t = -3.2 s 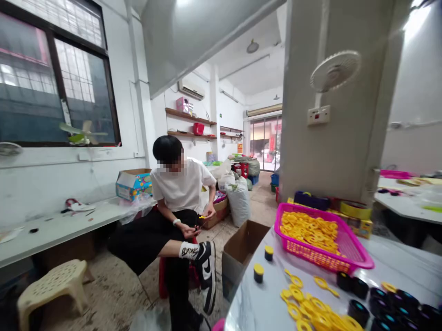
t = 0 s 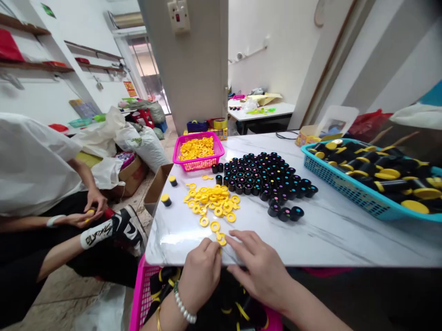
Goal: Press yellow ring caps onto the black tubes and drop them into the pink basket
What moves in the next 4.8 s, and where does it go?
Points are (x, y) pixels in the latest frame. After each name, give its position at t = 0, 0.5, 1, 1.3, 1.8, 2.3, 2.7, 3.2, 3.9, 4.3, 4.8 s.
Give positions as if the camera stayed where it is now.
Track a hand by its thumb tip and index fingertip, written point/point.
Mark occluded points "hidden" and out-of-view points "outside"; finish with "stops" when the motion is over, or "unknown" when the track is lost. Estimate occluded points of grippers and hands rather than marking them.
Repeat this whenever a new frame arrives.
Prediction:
black tube: (274, 210) (274, 210) (274, 210) (272, 211) (252, 235) (251, 236) (252, 237) (255, 238) (251, 238) (251, 238) (243, 295)
yellow ring cap: (221, 239) (233, 246) (247, 254) (256, 260) (271, 237) (256, 232) (257, 234) (257, 234) (256, 235) (255, 234) (241, 288)
yellow ring cap: hidden hidden hidden (225, 230) (225, 230) (225, 230) (225, 230) (225, 230) (225, 230) (225, 230) (225, 242)
left hand: (215, 250)/(222, 251) (251, 214)/(254, 216) (263, 213)/(259, 202) (278, 217)/(270, 205) (256, 241)/(256, 229) (258, 243)/(260, 241) (257, 231)/(258, 239) (256, 225)/(257, 244) (260, 244)/(258, 237) (261, 244)/(258, 239) (225, 246)/(227, 236)
right hand: (235, 264)/(226, 240) (233, 259)/(226, 249) unknown

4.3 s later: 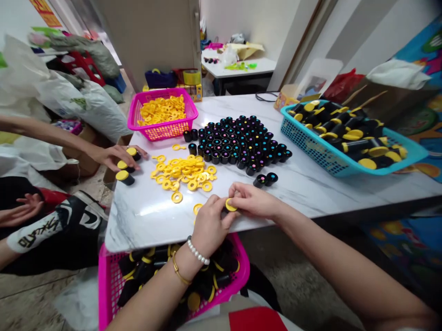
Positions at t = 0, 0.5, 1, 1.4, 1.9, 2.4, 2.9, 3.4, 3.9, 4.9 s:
black tube: (227, 209) (219, 266) hidden hidden hidden hidden hidden hidden hidden hidden
yellow ring cap: (231, 205) (216, 260) hidden hidden hidden hidden hidden hidden hidden hidden
black tube: (260, 181) (260, 181) (260, 181) (259, 182) (238, 211) (237, 213) (239, 214) (237, 216) (235, 227) (170, 287)
yellow ring cap: (198, 210) (200, 218) (239, 221) (275, 224) (250, 212) (243, 209) (243, 211) (241, 215) (234, 222) (164, 281)
left hand: (237, 214)/(234, 209) (200, 221)/(202, 211) (245, 223)/(243, 212) (266, 189)/(260, 178) (241, 216)/(242, 205) (242, 218)/(244, 211) (245, 209)/(244, 210) (244, 220)/(244, 210) (236, 234)/(231, 225) (174, 279)/(175, 258)
right hand: (227, 204)/(229, 201) (217, 254)/(210, 252) (247, 228)/(238, 211) (275, 215)/(275, 215) (252, 204)/(256, 206) (240, 199)/(246, 203) (241, 201)/(245, 202) (239, 205)/(246, 207) (229, 229)/(229, 221) (162, 294)/(161, 278)

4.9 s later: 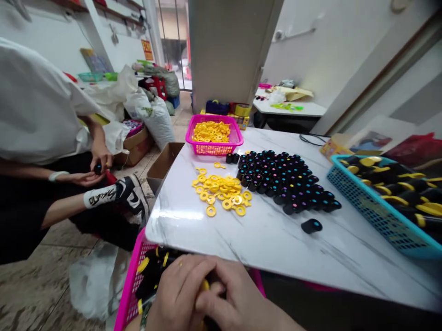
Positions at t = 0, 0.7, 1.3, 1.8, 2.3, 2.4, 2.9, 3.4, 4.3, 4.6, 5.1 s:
black tube: (311, 226) (311, 226) (315, 229) (249, 227) (249, 234) (249, 233) (253, 230) (251, 234) (255, 250) (241, 299) hidden
yellow ring cap: hidden (255, 240) (322, 263) (266, 232) (254, 233) (255, 232) (257, 230) (252, 230) (257, 248) (238, 293) (226, 281)
left hand: (211, 288)/(214, 267) (255, 268)/(256, 262) (321, 239)/(316, 226) (255, 236)/(252, 226) (255, 239)/(254, 230) (256, 239)/(255, 231) (261, 230)/(256, 235) (264, 243)/(257, 234) (255, 258)/(256, 250) (244, 311)/(248, 287) (241, 237)/(242, 240)
right hand: (199, 297)/(196, 281) (259, 271)/(265, 241) (341, 269)/(338, 258) (281, 232)/(275, 227) (255, 222)/(254, 226) (255, 221)/(254, 227) (255, 223)/(255, 227) (264, 224)/(254, 226) (257, 259)/(251, 235) (243, 307)/(237, 269) (266, 259)/(258, 243)

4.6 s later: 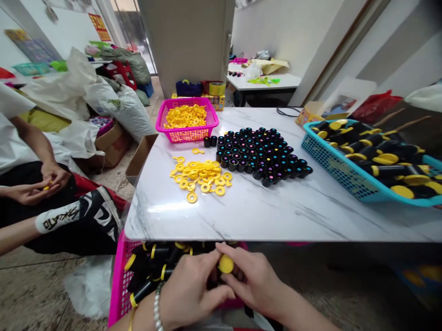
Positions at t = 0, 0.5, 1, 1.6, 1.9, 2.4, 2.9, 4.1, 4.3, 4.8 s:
yellow ring cap: (227, 264) (216, 257) (216, 257) (216, 257) (216, 257) (216, 257) (216, 257) (216, 257) hidden hidden
black tube: hidden hidden (254, 168) (249, 193) (246, 199) (244, 202) (247, 198) (240, 227) (210, 252) hidden
yellow ring cap: hidden (224, 216) (282, 205) (279, 208) (257, 201) (250, 199) (251, 196) (247, 223) (207, 248) hidden
yellow ring cap: hidden hidden hidden (203, 199) (203, 199) (203, 199) (203, 199) (206, 203) (206, 203) (239, 203)
left hand: (228, 279)/(230, 258) (220, 215)/(222, 218) (262, 180)/(259, 167) (251, 197)/(249, 191) (252, 206)/(249, 197) (254, 207)/(249, 205) (251, 192)/(246, 205) (220, 210)/(222, 196) (206, 204)/(206, 198) (233, 200)/(236, 202)
right hand: (229, 275)/(220, 245) (244, 231)/(237, 218) (286, 198)/(287, 202) (279, 203)/(280, 205) (259, 194)/(263, 197) (248, 189)/(255, 195) (249, 188)/(255, 195) (238, 231)/(238, 219) (211, 264)/(207, 241) (248, 217)/(243, 207)

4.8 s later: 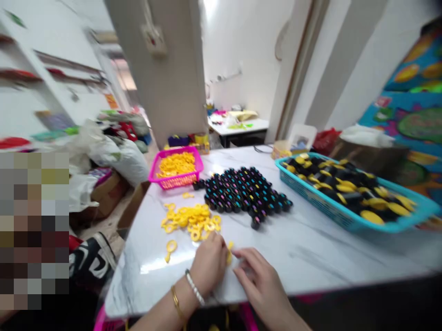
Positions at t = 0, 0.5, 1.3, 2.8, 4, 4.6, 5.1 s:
black tube: (256, 222) (256, 222) (240, 253) (238, 255) (195, 311) hidden hidden
yellow ring cap: (229, 254) (265, 252) (256, 256) (241, 249) (191, 328) hidden hidden
yellow ring cap: (171, 246) (171, 246) (171, 246) (171, 246) (172, 252) (255, 250) (273, 233)
left hand: (224, 250)/(228, 252) (259, 249)/(261, 250) (241, 262)/(242, 248) (240, 254)/(244, 250) (175, 255)/(172, 246) (259, 256)/(256, 246) (265, 226)/(265, 213)
right hand: (239, 270)/(232, 259) (267, 253)/(271, 252) (255, 251)/(254, 249) (241, 252)/(240, 243) outside/(187, 327) (258, 256)/(251, 242) (274, 228)/(268, 221)

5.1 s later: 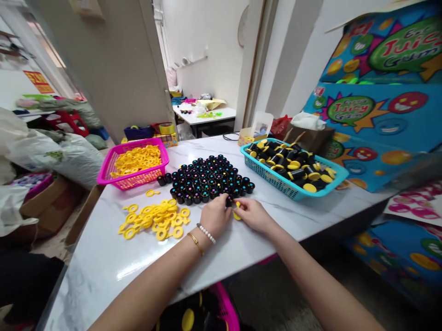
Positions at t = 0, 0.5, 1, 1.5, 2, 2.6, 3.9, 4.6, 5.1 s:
black tube: (229, 201) (211, 222) (206, 234) (205, 236) (205, 234) (206, 235) (204, 234) hidden hidden
yellow ring cap: (237, 213) (228, 224) (210, 230) (212, 232) (212, 230) (211, 232) (212, 229) hidden hidden
pink basket of capped tubes: (190, 315) (190, 315) (190, 315) (190, 315) (190, 315) (190, 315) (190, 315) outside outside
left hand: (229, 209)/(228, 196) (212, 228)/(217, 217) (216, 240)/(214, 235) (213, 243)/(217, 240) (214, 240)/(214, 239) (216, 243)/(212, 236) (216, 244)/(207, 235) outside outside
right hand: (237, 209)/(232, 204) (226, 222)/(226, 219) (205, 225)/(211, 225) (206, 227)/(214, 229) (206, 227)/(214, 228) (212, 227)/(209, 227) (206, 247)/(203, 226) (209, 319)/(201, 308) unknown

